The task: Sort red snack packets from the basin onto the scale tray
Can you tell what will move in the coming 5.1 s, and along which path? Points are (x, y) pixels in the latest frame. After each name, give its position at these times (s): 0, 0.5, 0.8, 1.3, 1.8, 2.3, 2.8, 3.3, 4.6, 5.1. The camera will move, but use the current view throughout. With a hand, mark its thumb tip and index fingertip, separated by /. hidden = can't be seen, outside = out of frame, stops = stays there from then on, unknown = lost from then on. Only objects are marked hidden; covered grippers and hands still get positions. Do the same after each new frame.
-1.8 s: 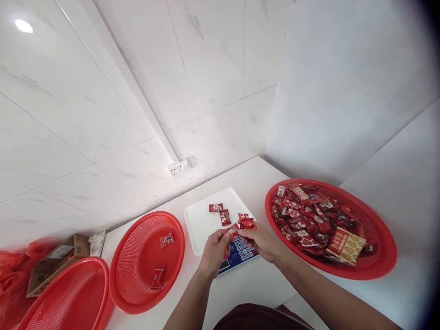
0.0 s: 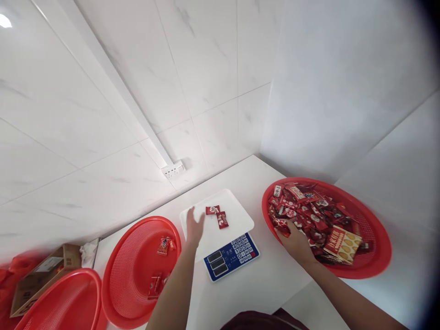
dark red snack packet: (212, 210) (220, 212) (214, 222) (162, 250) (148, 263) stops
dark red snack packet: (222, 220) (224, 220) (212, 226) (161, 255) (164, 261) stops
red and white speckled packet: hidden hidden hidden hidden (233, 246) (216, 237) (214, 224) (214, 224) (211, 218) (213, 231)
small orange-red packet: hidden hidden hidden hidden (245, 246) (245, 243) (234, 249) (217, 244) (225, 219) (225, 219)
red packet with gold print: hidden hidden hidden hidden (246, 250) (246, 252) (239, 257) (237, 250) (238, 244) (222, 234)
left hand: (200, 215)/(191, 209) (224, 218)/(220, 209) (216, 225)/(215, 218) (168, 250)/(160, 244) (234, 245)/(241, 240) (217, 236)/(211, 229) (229, 246)/(238, 248) (220, 249)/(221, 246) (212, 225)/(211, 218) (208, 230)/(213, 232)
right hand: (277, 228)/(278, 221) (277, 228)/(277, 220) (277, 229)/(278, 221) (277, 229)/(277, 221) (235, 261)/(232, 248) (243, 253)/(240, 246) (237, 258)/(232, 245) (237, 248)/(236, 238) (239, 239)/(241, 240) (223, 226)/(219, 230)

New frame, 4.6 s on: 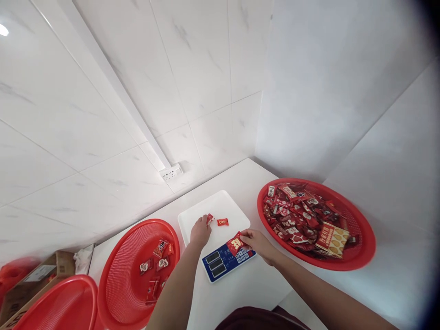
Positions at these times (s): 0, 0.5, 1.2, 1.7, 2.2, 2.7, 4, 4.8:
red and white speckled packet: (209, 218) (211, 229) (226, 236) (203, 231) stops
red packet with gold print: (236, 244) (220, 234) (214, 229) stops
orange-red rectangular packet: hidden hidden hidden hidden hidden hidden (298, 220) (246, 259)
left hand: (210, 225)/(209, 218) (207, 228)/(211, 230) (225, 236)/(228, 239) (205, 232)/(196, 231) (218, 241)/(213, 238) (220, 247)/(217, 245) (230, 251)/(227, 248) (249, 257)/(248, 254)
right hand: (237, 237)/(239, 238) (221, 224)/(217, 229) (228, 235)/(234, 241) (284, 225)/(280, 219) (288, 232)/(284, 216) (306, 213)/(306, 204) (310, 215)/(311, 208) (252, 246)/(248, 236)

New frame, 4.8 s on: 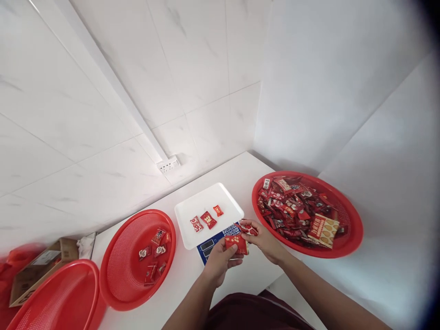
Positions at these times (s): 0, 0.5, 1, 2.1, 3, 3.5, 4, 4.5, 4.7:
orange-red rectangular packet: (236, 245) (227, 245) (204, 217) (201, 208) stops
white and red patterned packet: (247, 228) (243, 230) (247, 223) (243, 263) (234, 228) (214, 198) stops
bright red packet with round emblem: hidden hidden hidden (231, 260) (225, 254) (222, 259) (234, 250) (240, 251) (236, 259)
maroon snack packet: hidden hidden hidden hidden (221, 266) (224, 272) (227, 271) (228, 274) (227, 270)
left hand: (239, 243)/(239, 240) (224, 240)/(228, 240) (200, 216)/(202, 215) (234, 263)/(237, 258) (218, 253)/(221, 257) (224, 257)/(226, 261) (227, 275)/(224, 264) (232, 278)/(227, 269) (233, 274)/(227, 264)
right hand: (242, 233)/(240, 224) (236, 237)/(234, 226) (241, 229)/(241, 218) (234, 274)/(227, 257) (229, 233)/(230, 230) (226, 254)/(222, 249) (234, 257)/(233, 257) (236, 261)/(237, 260) (234, 260)/(233, 268)

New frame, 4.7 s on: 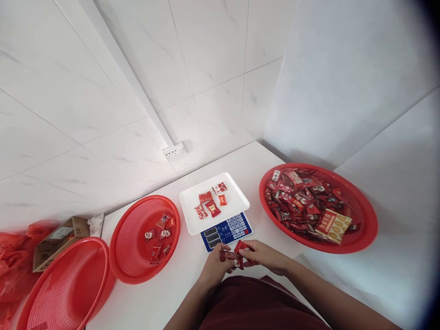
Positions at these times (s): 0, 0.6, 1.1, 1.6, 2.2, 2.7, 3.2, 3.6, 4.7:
bright red packet with round emblem: (241, 247) (239, 239) (234, 242) (230, 248) (225, 258) (223, 258) (235, 251) (233, 250) (280, 205)
maroon snack packet: (230, 257) (233, 250) (231, 252) (224, 256) (217, 260) (216, 264) hidden hidden hidden
left hand: (236, 261)/(230, 251) (236, 244)/(235, 242) (232, 238)/(230, 241) (227, 241)/(226, 242) (223, 247)/(224, 244) (221, 248)/(221, 248) (237, 248)/(234, 247) (237, 247)/(224, 232) (140, 240)/(123, 239)
right hand: (238, 249)/(236, 255) (237, 245)/(236, 243) (267, 210)/(261, 202) (288, 206)/(289, 210) (281, 198)/(277, 201) (232, 211)/(230, 205) (231, 270)/(219, 253) (230, 271)/(221, 258) (272, 204)/(272, 205)

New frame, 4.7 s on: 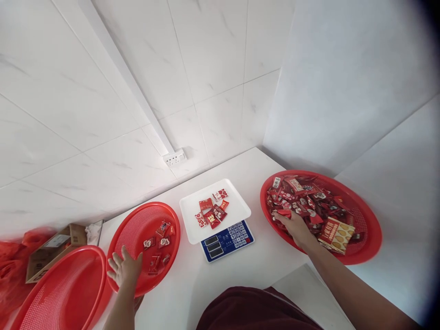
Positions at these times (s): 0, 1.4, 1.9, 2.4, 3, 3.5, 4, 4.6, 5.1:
red plastic basket: (63, 291) hidden (145, 220) (150, 228) (150, 228) (148, 239) stops
red and white speckled packet: (201, 220) (201, 220) (201, 220) (202, 219) (181, 230) (159, 242) stops
red packet with gold print: (212, 219) (212, 219) (212, 219) (212, 219) (212, 219) (212, 219) (211, 221) (162, 237) (162, 237)
orange-red rectangular packet: (206, 204) (206, 204) (206, 204) (206, 204) (206, 204) (206, 204) (206, 204) (207, 203) (190, 213)

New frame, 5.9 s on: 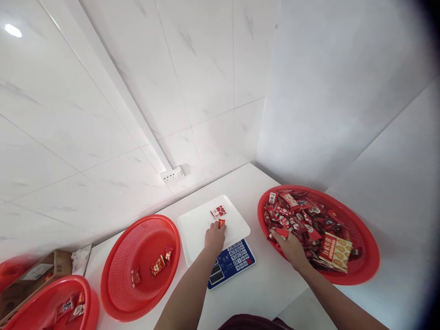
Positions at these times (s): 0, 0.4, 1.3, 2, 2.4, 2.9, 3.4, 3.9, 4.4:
small orange-red packet: (221, 223) (206, 234) (171, 260) stops
white and red patterned packet: (218, 212) (218, 212) (213, 217) (163, 255) stops
bright red packet with round emblem: (281, 232) (281, 232) (281, 231) (240, 242) (236, 245) (230, 248) (223, 229) (220, 218) (220, 218)
maroon snack packet: hidden hidden hidden (231, 246) (226, 247) (212, 242) (206, 230) (199, 234) (199, 234)
left hand: (221, 233)/(226, 227) (175, 241)/(175, 236) (211, 222)/(214, 213) (229, 255)/(229, 254) (226, 253)/(228, 261) (212, 245)/(213, 254) (207, 235)/(209, 241) (208, 260)/(209, 269) (222, 266)/(222, 273)

